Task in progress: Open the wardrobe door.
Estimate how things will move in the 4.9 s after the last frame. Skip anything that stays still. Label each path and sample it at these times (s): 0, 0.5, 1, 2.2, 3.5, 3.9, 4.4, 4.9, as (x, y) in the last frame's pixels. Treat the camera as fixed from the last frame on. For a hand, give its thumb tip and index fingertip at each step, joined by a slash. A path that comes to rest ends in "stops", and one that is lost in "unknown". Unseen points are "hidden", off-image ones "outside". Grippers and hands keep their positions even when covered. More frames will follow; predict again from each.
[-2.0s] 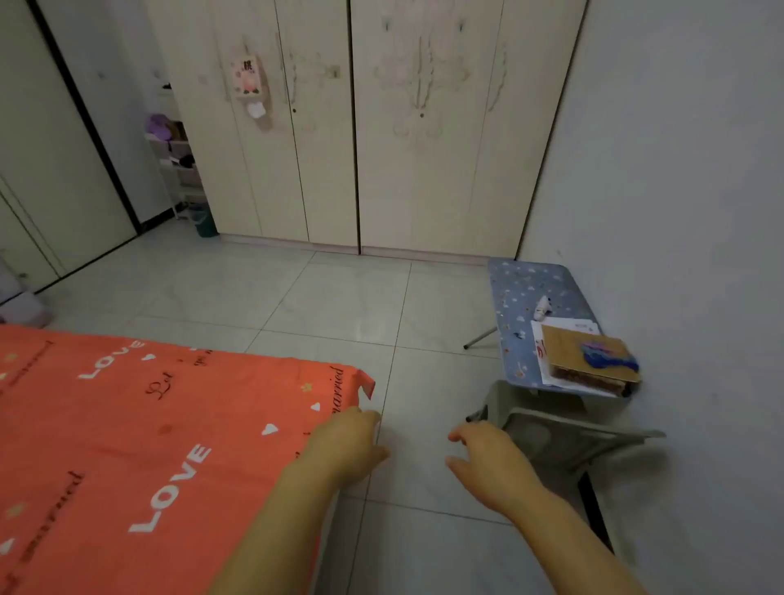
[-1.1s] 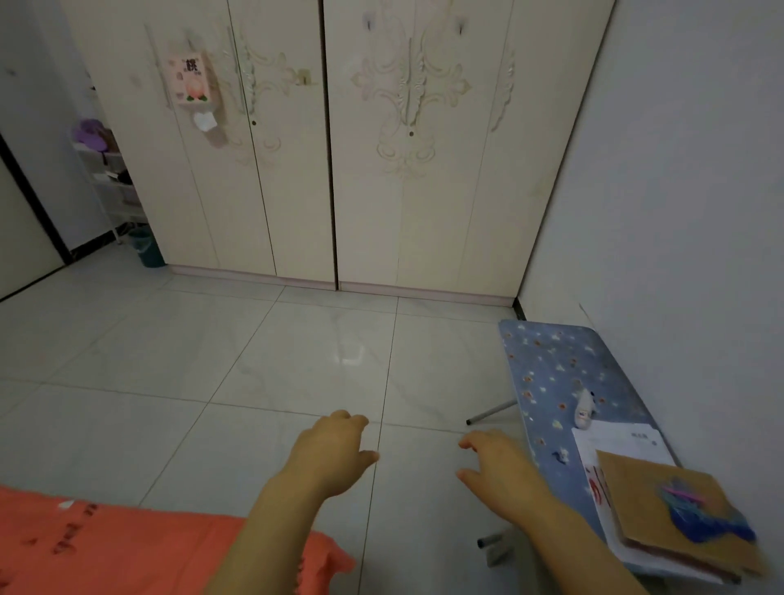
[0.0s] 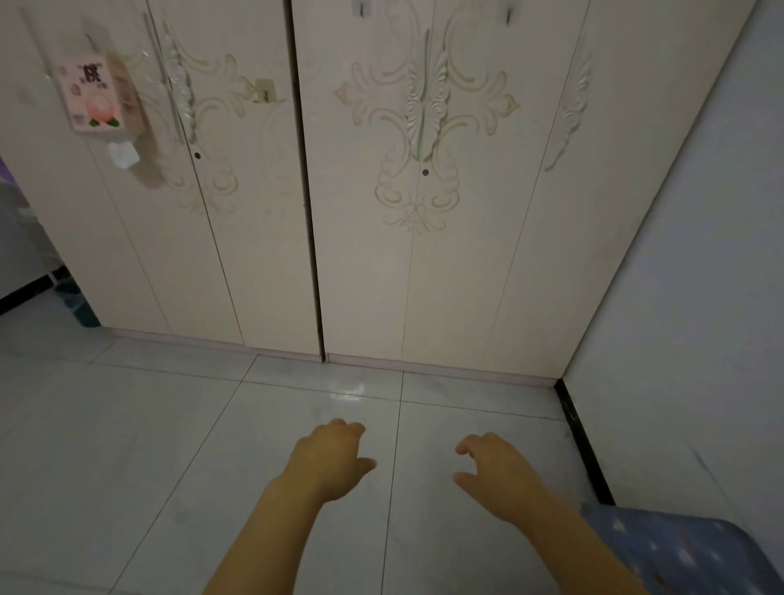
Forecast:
cream wardrobe door with keyhole: (478, 178) (478, 178) (478, 178) (478, 178) (501, 74) (522, 52) (575, 28) (613, 27)
left hand: (375, 454)/(363, 419) (390, 305)/(380, 292) (383, 255)/(377, 248) (411, 131)/(410, 105) (421, 88)/(427, 73) (462, 93)/(467, 72) (532, 111)/(536, 76) (573, 115)/(563, 77)
right hand: (451, 464)/(454, 439) (434, 314)/(434, 306) (414, 261)/(416, 256) (425, 125)/(436, 105) (436, 105)/(453, 74) (471, 94)/(487, 66) (532, 54)/(531, 18) (595, 65)/(600, 38)

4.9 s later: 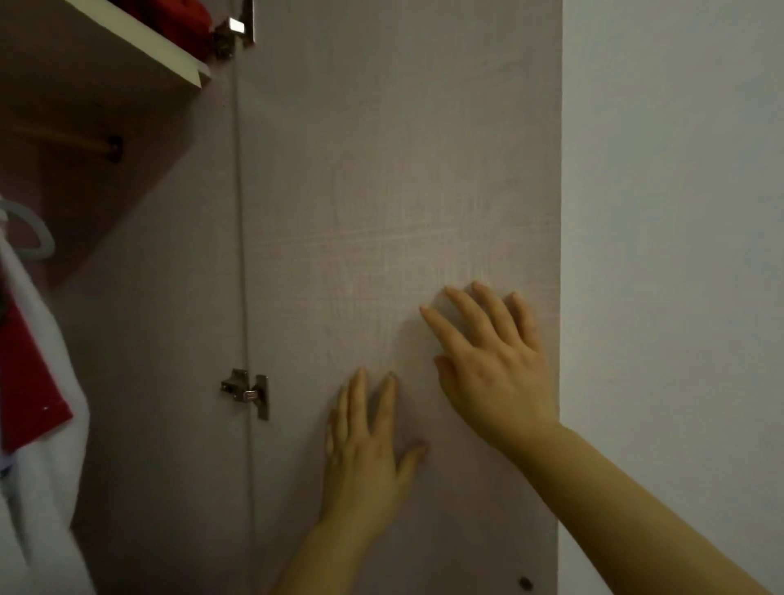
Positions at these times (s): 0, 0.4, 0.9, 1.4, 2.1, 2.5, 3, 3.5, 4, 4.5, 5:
cream wardrobe door with keyhole: (402, 282) (405, 304) (280, 327) stops
left hand: (424, 436)/(380, 378) (426, 432)/(401, 372) (375, 427)/(349, 376) outside outside unknown
right hand: (446, 349)/(435, 304) (448, 359)/(439, 328) (409, 374)/(393, 350) (116, 555)/(90, 492) outside outside unknown

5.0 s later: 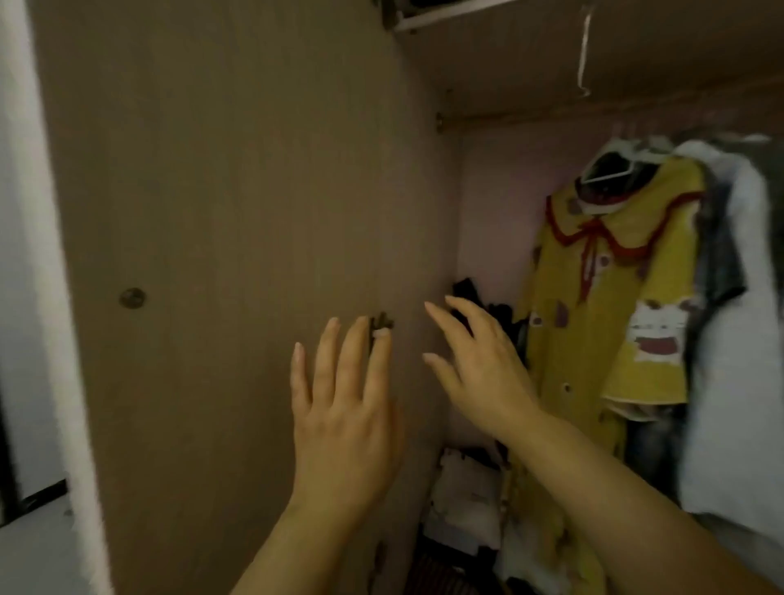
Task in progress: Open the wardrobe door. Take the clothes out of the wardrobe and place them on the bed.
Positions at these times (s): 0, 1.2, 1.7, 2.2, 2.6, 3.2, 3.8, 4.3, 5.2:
yellow nightdress on white hanger: (594, 356) (594, 356) (588, 201) (579, 195) (577, 244) (664, 400) outside hidden hidden
left hand: (388, 399)/(375, 330) (596, 235)/(580, 209) (592, 176)/(573, 149) (585, 161)/(571, 138) (570, 209)/(558, 188) (615, 293)/(591, 265) outside unknown
right hand: (426, 350)/(430, 299) (658, 198)/(672, 156) (646, 174)/(663, 133) (643, 158)/(654, 130) (640, 205)/(655, 174) (732, 317)/(758, 268) unknown

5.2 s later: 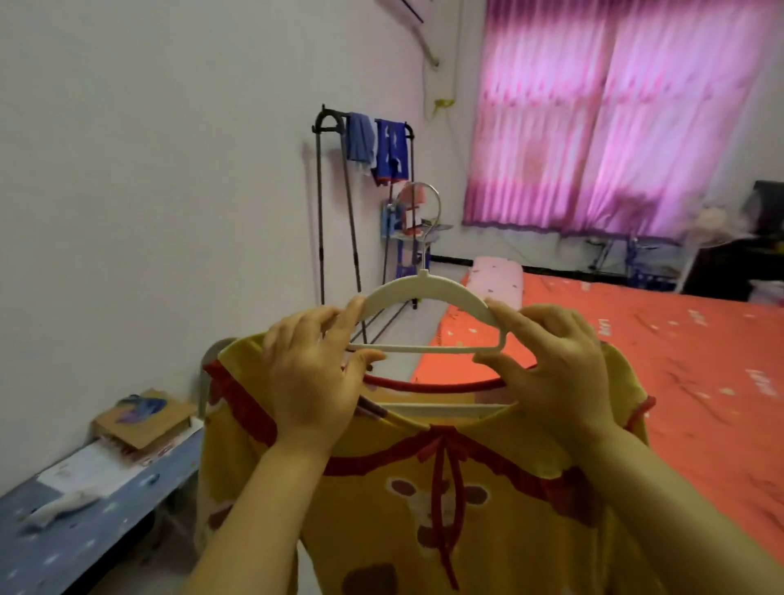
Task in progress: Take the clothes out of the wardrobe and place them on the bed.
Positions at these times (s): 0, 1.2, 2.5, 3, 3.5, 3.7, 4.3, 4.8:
yellow nightdress on white hanger: (429, 515) (466, 336) (467, 402) (430, 384) (430, 384) (430, 384) hidden hidden
left hand: (373, 347)/(350, 299) (464, 276)/(458, 263) (448, 353)/(442, 343) (418, 334)/(414, 324) (329, 357)/(308, 343) (277, 414)/(241, 402) unknown
right hand: (478, 355)/(495, 303) (504, 290)/(513, 273) (475, 365)/(476, 359) (438, 342)/(440, 331) (357, 350)/(345, 337) (310, 395)/(286, 378) outside unknown

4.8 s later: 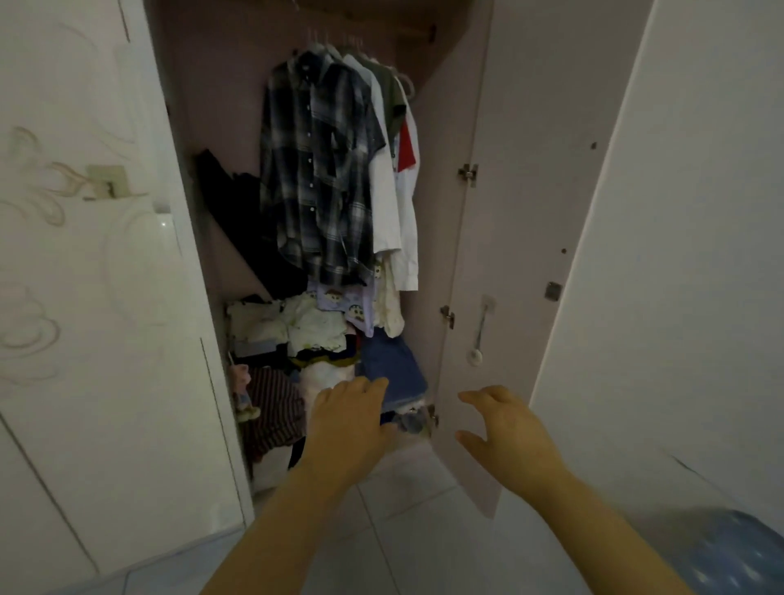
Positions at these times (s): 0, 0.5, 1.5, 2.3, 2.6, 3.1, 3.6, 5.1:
dark plaid shirt on gray hanger: (316, 169) (316, 169) (316, 169) (321, 134) (324, 128) (321, 141) (354, 237) outside
left hand: (397, 408)/(385, 362) (366, 258)/(355, 231) (312, 115)/(297, 93) (312, 59)/(299, 37) (312, 50)/(308, 36) (307, 63)/(301, 46) (338, 155)/(335, 143) outside
right hand: (453, 423)/(453, 387) (397, 268)/(394, 256) (318, 97)/(318, 76) (324, 73)/(332, 48) (327, 60)/(331, 50) (321, 63)/(322, 51) (354, 154)/(357, 146) outside

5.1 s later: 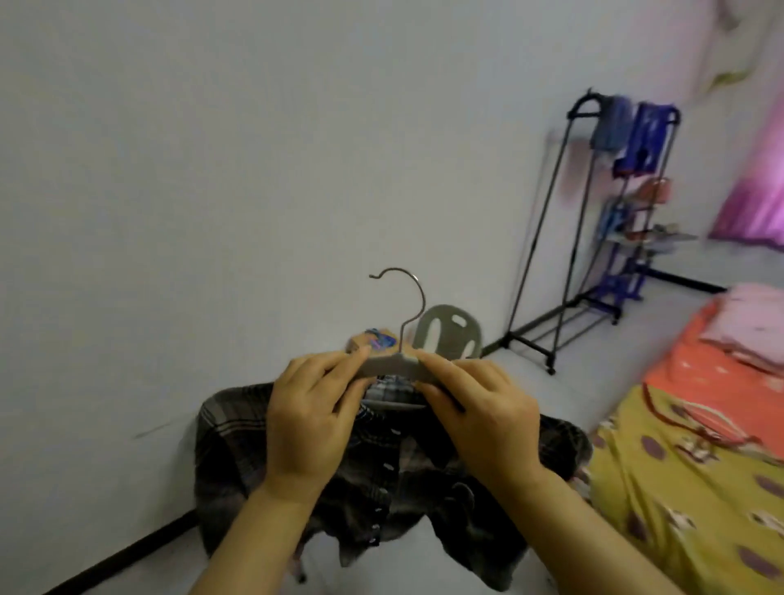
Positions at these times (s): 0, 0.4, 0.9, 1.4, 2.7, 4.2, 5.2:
dark plaid shirt on gray hanger: (392, 478) (709, 534) outside (779, 439) (721, 467) hidden hidden
left hand: (363, 372)/(356, 342) (738, 390)/(724, 364) outside outside (734, 401)/(724, 386) outside unknown
right hand: (425, 374)/(423, 352) outside outside outside (759, 418)/(758, 412) (356, 579)/(301, 554) unknown

